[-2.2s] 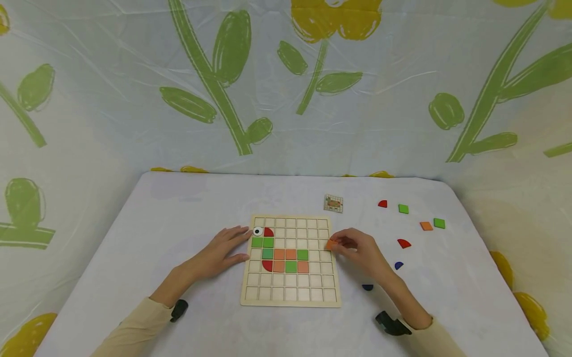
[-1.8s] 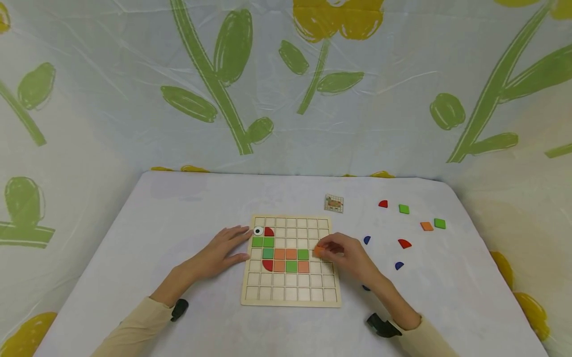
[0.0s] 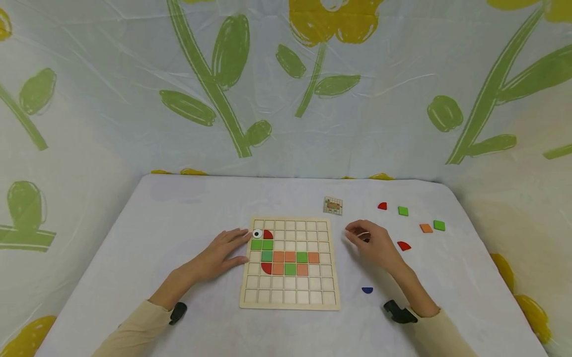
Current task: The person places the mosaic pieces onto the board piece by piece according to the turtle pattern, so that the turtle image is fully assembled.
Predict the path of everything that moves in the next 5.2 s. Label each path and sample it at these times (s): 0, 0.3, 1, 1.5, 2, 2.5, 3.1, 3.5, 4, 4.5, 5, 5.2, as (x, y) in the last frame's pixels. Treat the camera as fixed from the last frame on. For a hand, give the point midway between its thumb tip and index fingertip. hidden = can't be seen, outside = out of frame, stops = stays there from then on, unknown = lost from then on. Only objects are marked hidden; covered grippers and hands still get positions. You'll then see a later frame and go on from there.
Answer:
green square tile: (403, 211) (403, 211) (404, 211) (405, 210) (403, 209) (403, 212) (399, 216) (390, 220) (375, 227) (357, 235) (337, 246) (329, 252)
right hand: (348, 234) (363, 226) (391, 210) (402, 207) (407, 210) (406, 211) (405, 217) (396, 221) (381, 228) (361, 237) (340, 249) (333, 254)

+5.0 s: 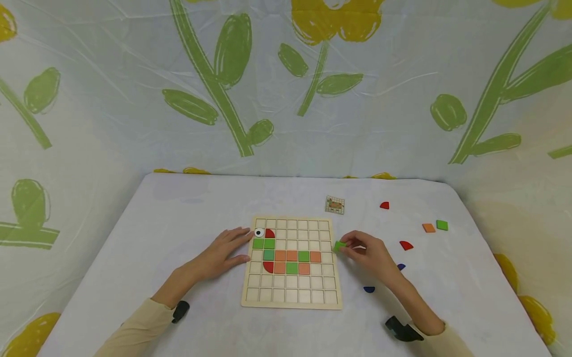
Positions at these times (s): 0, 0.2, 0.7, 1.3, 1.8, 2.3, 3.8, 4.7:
green square tile: (339, 246) (331, 251) (319, 264) (316, 269) stops
right hand: (342, 249) (335, 253) (321, 266) (318, 270) (319, 269) (329, 260) (409, 234) (441, 226)

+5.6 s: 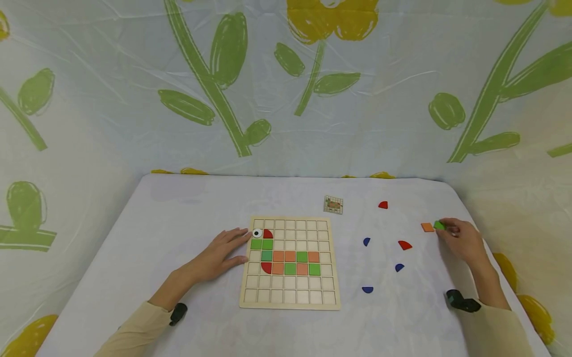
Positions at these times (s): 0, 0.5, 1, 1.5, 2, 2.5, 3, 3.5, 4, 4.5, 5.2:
green square tile: (439, 226) (439, 227) (428, 225) (406, 226) (384, 227) (359, 229) (337, 232) (316, 237) (298, 242) (290, 244) (290, 245)
right hand: (444, 228) (445, 227) (433, 224) (411, 226) (389, 228) (364, 230) (342, 233) (320, 237) (301, 241) (292, 244) (292, 244)

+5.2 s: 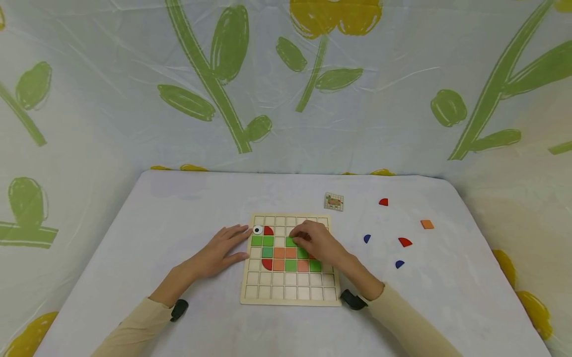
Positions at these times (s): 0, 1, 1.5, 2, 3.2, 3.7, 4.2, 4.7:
orange square tile: (427, 224) (427, 224) (427, 224) (427, 224) (427, 225) (426, 225) (421, 223) (409, 221)
right hand: (293, 241) (333, 231) (362, 226) (390, 223) (431, 224) (428, 225) (426, 223) (413, 222)

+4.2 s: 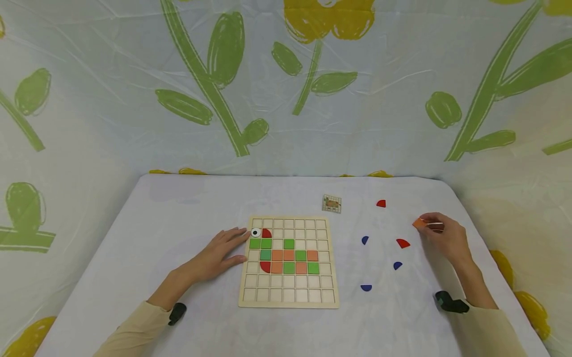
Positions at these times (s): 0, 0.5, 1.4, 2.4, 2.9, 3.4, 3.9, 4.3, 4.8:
orange square tile: (418, 224) (406, 222) (364, 222) (320, 231) (306, 237) (301, 242) stops
right hand: (424, 224) (411, 223) (368, 223) (322, 231) (307, 238) (302, 243) (301, 244) (306, 239) (331, 232)

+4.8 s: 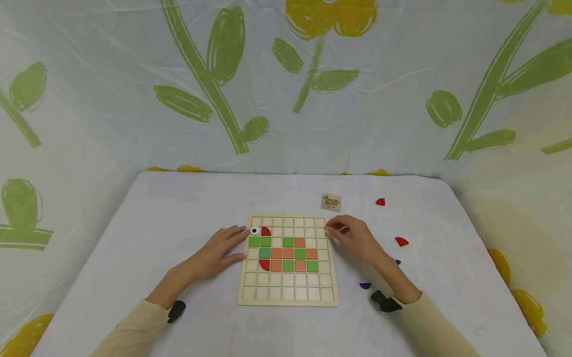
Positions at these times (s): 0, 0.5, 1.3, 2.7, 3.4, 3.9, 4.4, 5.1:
red quarter-circle tile: (402, 241) (402, 241) hidden (392, 237) (369, 227) (348, 223) (324, 225) (292, 232)
right hand: (330, 230) (355, 230) (399, 233) (397, 240) (373, 229) (352, 222) (328, 224) (293, 232)

